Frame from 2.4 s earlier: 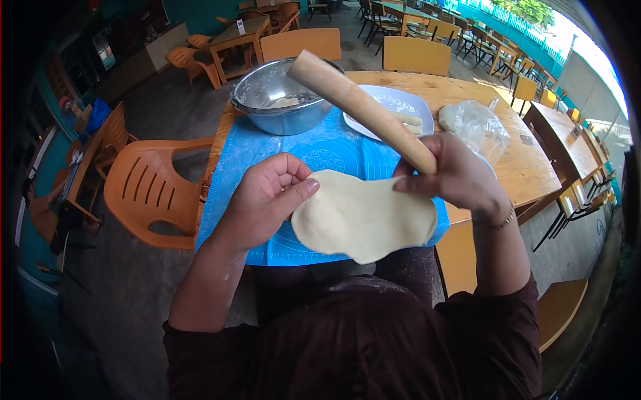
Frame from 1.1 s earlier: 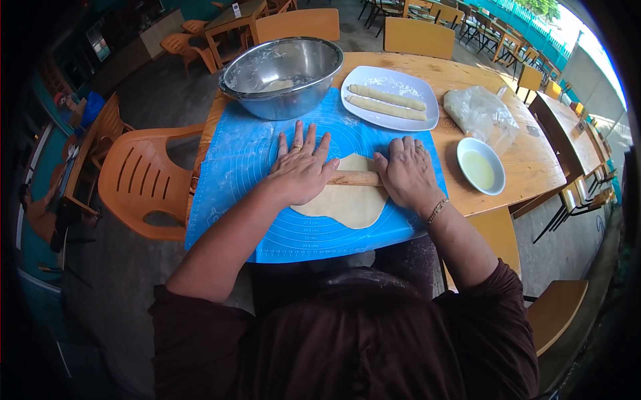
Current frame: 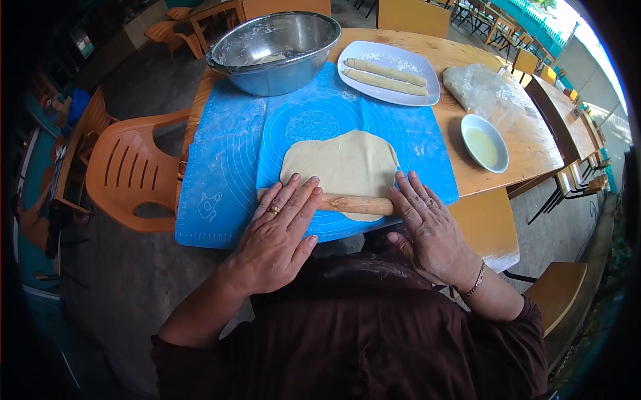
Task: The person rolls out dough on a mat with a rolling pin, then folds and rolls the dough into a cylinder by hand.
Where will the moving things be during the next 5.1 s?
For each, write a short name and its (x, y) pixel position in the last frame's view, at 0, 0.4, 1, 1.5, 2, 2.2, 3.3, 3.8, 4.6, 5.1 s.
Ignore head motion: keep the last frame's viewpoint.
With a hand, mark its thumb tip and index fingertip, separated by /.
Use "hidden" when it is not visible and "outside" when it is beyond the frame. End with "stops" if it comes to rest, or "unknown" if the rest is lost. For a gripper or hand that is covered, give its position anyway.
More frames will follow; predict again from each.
wooden rolling pin: (343, 203) (337, 219) (339, 163) (329, 174) (312, 196) (307, 204) (336, 180) (340, 158) (337, 134) (344, 150)
left hand: (314, 238)/(316, 191) (292, 224)/(313, 207) (293, 150)/(300, 139) (317, 146)/(301, 119) (293, 197)/(288, 163) (288, 215)/(282, 176) (296, 188)/(308, 168) (312, 148)/(294, 120) (300, 113)/(286, 109) (321, 146)/(292, 116)
right hand: (393, 235)/(397, 188) (406, 239)/(391, 213) (367, 140)/(376, 142) (339, 156)/(353, 122) (332, 201)/(342, 151) (326, 217)/(337, 164) (388, 193)/(381, 160) (375, 153)/(388, 116) (367, 105)/(376, 72) (377, 140)/(391, 98)

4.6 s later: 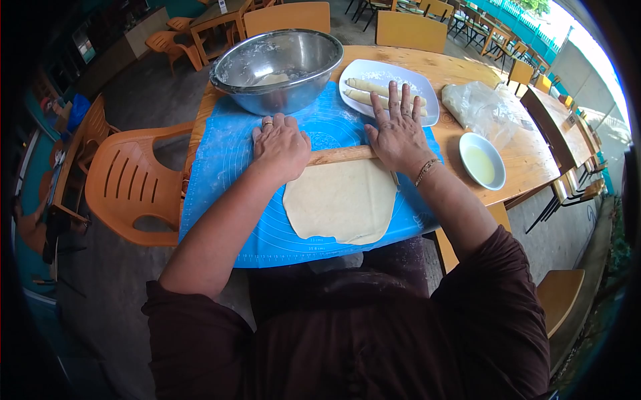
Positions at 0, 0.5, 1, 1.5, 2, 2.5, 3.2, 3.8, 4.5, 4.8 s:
wooden rolling pin: (339, 155) (346, 171) (343, 202) (339, 157) (339, 195) (331, 160) (350, 146) (403, 144) stops
flat dough sheet: (340, 198) (340, 198) (340, 198) (340, 198) (340, 198) (340, 198) (340, 198) (344, 197) (346, 209) (346, 225)
left hand: (303, 134)/(289, 129) (324, 169)/(295, 137) unknown
right hand: (369, 126)/(377, 92) (378, 162)/(392, 120) (398, 241)/(410, 187) (362, 142)/(380, 106) (391, 222)/(399, 174) (348, 150)/(365, 122) (396, 168)/(402, 155) (427, 165)/(433, 158) (380, 209)/(377, 191) (382, 236)/(372, 229)

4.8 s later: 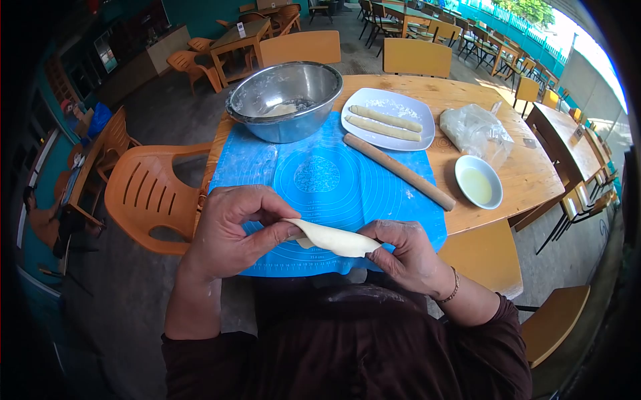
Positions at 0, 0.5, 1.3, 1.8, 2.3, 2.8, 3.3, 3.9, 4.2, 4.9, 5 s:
wooden rolling pin: (400, 171) (400, 171) (386, 163) (326, 170) (312, 179) (308, 186) (303, 203) (298, 212) (303, 213) (293, 244) (291, 248)
flat dough sheet: (333, 239) (326, 262) (321, 203) (317, 207) stops
left hand: (295, 229)/(296, 219) (256, 232)/(252, 219) (304, 218)/(299, 183) (250, 211)/(238, 184) (272, 168)/(270, 143) (285, 189)/(291, 174) (276, 228)/(282, 196) (269, 227)/(275, 198) (290, 191)/(285, 165) (272, 255)/(271, 219) (269, 263)/(268, 227)
right hand: (366, 250)/(355, 243) (376, 221)/(363, 221) (399, 175)/(398, 161) (353, 185)/(344, 166) (323, 181)/(317, 171) (313, 191)/(316, 186) (326, 215)/(306, 196) (319, 211)/(308, 194) (302, 192)/(317, 157) (293, 264)/(299, 212) (292, 273)/(296, 219)

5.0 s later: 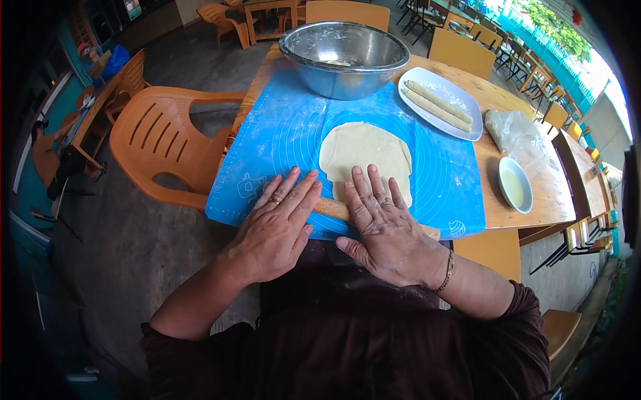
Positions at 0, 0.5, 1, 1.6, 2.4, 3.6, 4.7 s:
wooden rolling pin: (345, 212) (375, 188) (372, 145) (375, 160) (373, 198) (370, 209) (368, 190)
left hand: (311, 226)/(316, 183) (317, 195)/(341, 168) (330, 155)/(336, 129) (341, 126)/(330, 98) (345, 232)/(345, 186) (355, 240)/(344, 188) (355, 183)/(332, 140)
right hand: (340, 241)/(353, 180) (428, 210)/(420, 177) (402, 148)/(396, 135) (415, 142)/(413, 123) (408, 231)/(413, 193) (401, 227)/(399, 192) (384, 179)/(402, 140)

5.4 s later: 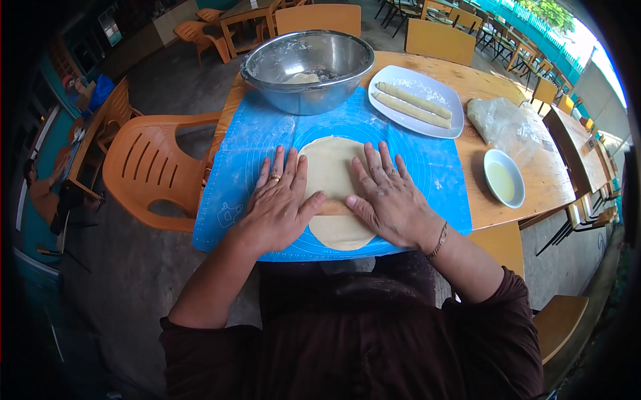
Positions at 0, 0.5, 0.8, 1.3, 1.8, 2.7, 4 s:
wooden rolling pin: (337, 207) (331, 198) (329, 192) (328, 183) (328, 213) (331, 174) (333, 220)
left hand: (323, 196)/(295, 158) (315, 181)/(287, 140) (310, 161)/(286, 130) (314, 151)/(284, 119) (312, 224)/(287, 177) (313, 148)/(284, 122) (324, 253)/(316, 205)
right hand: (350, 200)/(361, 159) (337, 183)/(345, 139) (335, 169)/(349, 127) (332, 160)/(346, 118) (339, 243)/(340, 187) (333, 148)/(347, 110) (358, 247)/(368, 191)

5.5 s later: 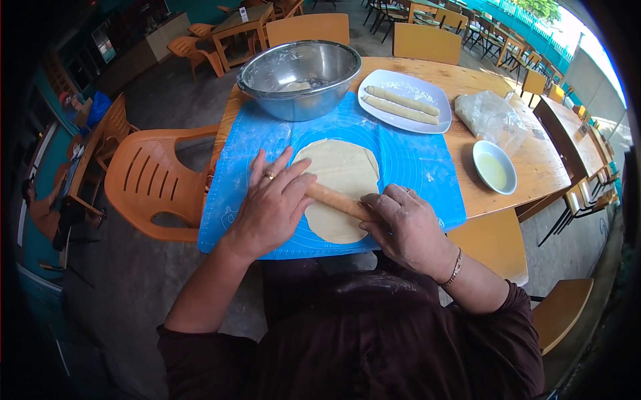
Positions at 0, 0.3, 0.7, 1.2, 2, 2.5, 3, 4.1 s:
wooden rolling pin: (346, 205) (357, 187) (367, 176) (367, 167) (379, 164) (379, 168) (351, 165) (332, 187)
left hand: (308, 203)/(309, 182) (347, 191)/(338, 153) (348, 198)/(326, 156) unknown
right hand: (368, 227)/(366, 202) (374, 216)/(372, 187) (387, 199)/(394, 189) (361, 188)/(352, 161) (384, 174)/(386, 162) (387, 182)/(391, 176) (370, 171)/(366, 162) (341, 175)/(356, 145)

